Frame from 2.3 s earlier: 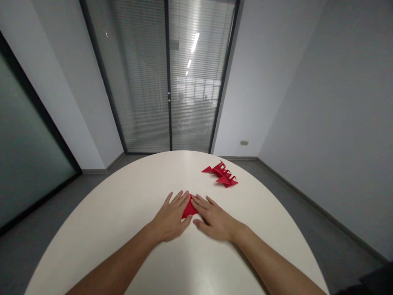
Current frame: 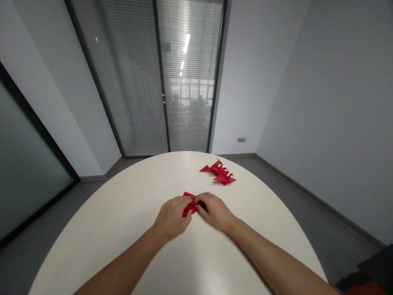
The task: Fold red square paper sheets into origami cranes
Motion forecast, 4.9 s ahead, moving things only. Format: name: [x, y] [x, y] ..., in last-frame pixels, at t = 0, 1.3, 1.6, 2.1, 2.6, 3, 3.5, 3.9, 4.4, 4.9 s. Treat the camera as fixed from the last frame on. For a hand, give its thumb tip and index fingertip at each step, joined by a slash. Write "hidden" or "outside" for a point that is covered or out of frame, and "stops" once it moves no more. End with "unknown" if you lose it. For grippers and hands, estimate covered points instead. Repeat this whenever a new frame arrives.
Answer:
left hand: [189, 211]/[195, 202] [187, 201]/[188, 192] [185, 199]/[188, 194] [182, 197]/[183, 192] [183, 206]/[191, 194] [184, 210]/[192, 200] [187, 213]/[190, 199] [187, 212]/[193, 202] [186, 209]/[191, 202] [187, 215]/[194, 207]
right hand: [198, 206]/[194, 205] [202, 191]/[201, 194] [208, 185]/[197, 191] [201, 197]/[198, 187] [188, 224]/[187, 202] [189, 221]/[192, 197] [197, 219]/[196, 195] [201, 214]/[195, 195] [197, 213]/[195, 194] [196, 218]/[193, 200]

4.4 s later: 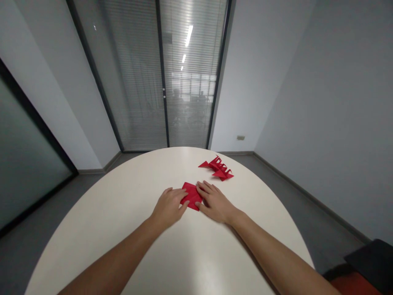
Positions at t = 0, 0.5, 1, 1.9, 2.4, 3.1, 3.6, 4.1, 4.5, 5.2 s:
left hand: [186, 200]/[191, 194] [187, 206]/[193, 199] [186, 199]/[191, 200] [182, 196]/[185, 191] [182, 200]/[189, 202] [188, 204]/[190, 198] [189, 208]/[194, 196] [190, 205]/[194, 198] [189, 205]/[192, 201] [189, 205]/[191, 203]
right hand: [196, 204]/[194, 187] [195, 209]/[192, 192] [198, 200]/[195, 197] [198, 196]/[197, 198] [202, 197]/[193, 196] [199, 207]/[188, 203] [201, 210]/[191, 203] [199, 209]/[191, 197] [202, 210]/[192, 198] [204, 204]/[201, 206]

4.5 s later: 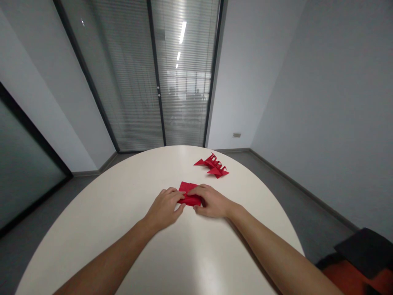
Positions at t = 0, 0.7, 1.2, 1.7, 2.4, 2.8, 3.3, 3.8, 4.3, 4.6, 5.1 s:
left hand: [183, 203]/[187, 199] [183, 203]/[185, 201] [183, 200]/[186, 198] [179, 200]/[187, 196] [179, 204]/[189, 196] [174, 201]/[179, 199] [179, 204]/[185, 202] [181, 202]/[186, 201] [180, 199]/[184, 192] [179, 198]/[182, 193] [177, 196]/[182, 187]
right hand: [196, 208]/[186, 196] [198, 201]/[195, 204] [196, 198]/[195, 200] [195, 192]/[190, 190] [184, 212]/[186, 188] [186, 210]/[188, 186] unknown

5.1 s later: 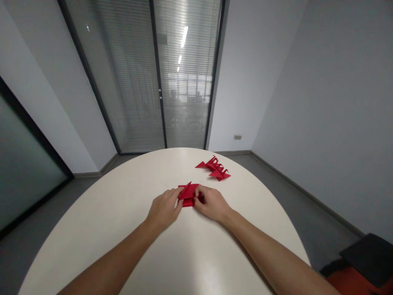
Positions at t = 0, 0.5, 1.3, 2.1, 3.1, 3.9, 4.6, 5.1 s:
red folded origami paper: [189, 195] [189, 196] [190, 199] [192, 204] [190, 205] [192, 203] [193, 205] [195, 208]
left hand: [179, 200]/[184, 190] [180, 200]/[182, 192] [180, 198]/[182, 191] [182, 197]/[185, 196] [177, 197]/[181, 195] [181, 193]/[184, 189] [182, 194]/[188, 193] [185, 199]/[191, 200]
right hand: [199, 200]/[198, 198] [200, 194]/[199, 192] [200, 196]/[195, 195] [200, 196]/[195, 192] [196, 195]/[197, 195] [198, 191]/[199, 191] [198, 190]/[197, 179] [196, 192]/[191, 191]

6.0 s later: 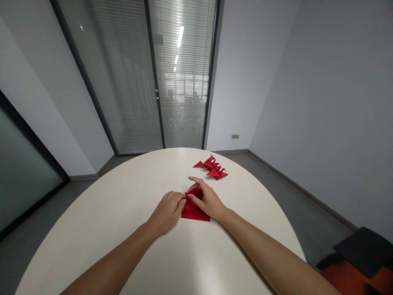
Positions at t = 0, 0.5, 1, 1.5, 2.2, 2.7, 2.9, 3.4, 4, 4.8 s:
red folded origami paper: [194, 206] [194, 207] [191, 204] [191, 203] [192, 208] [193, 208] [191, 210] [191, 215] [192, 217] [192, 213]
left hand: [185, 199]/[189, 202] [186, 201]/[188, 203] [181, 197]/[183, 199] [179, 200]/[183, 198] [183, 203]/[189, 201] [185, 208]/[192, 205] [188, 208]/[189, 209] [189, 219]/[188, 216] [186, 219]/[184, 220] [185, 214]/[194, 206]
right hand: [191, 195]/[189, 179] [194, 191]/[189, 179] [185, 210]/[188, 177] [190, 206]/[190, 177] [196, 200]/[189, 191] [195, 191]/[192, 187] [196, 194]/[192, 188] [201, 193]/[191, 191] [202, 190]/[197, 195] [198, 193]/[192, 186]

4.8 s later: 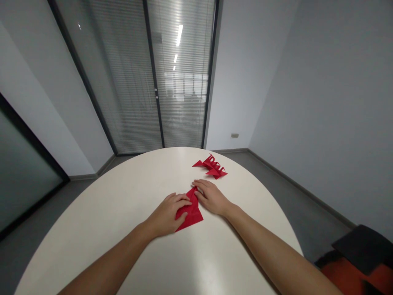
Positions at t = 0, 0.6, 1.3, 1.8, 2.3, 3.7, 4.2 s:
red folded origami paper: [192, 211] [192, 214] [190, 205] [189, 200] [186, 197] [185, 192] [184, 198]
left hand: [184, 213]/[193, 205] [187, 215]/[196, 209] [185, 213]/[193, 202] [185, 208]/[190, 200] [178, 204]/[188, 197] [174, 190]/[176, 189] [173, 191]/[173, 186]
right hand: [197, 191]/[191, 185] [190, 199]/[183, 192] [192, 201]/[188, 186] [191, 206]/[192, 185] [189, 215]/[185, 191] [194, 189]/[192, 185] [195, 187]/[196, 183]

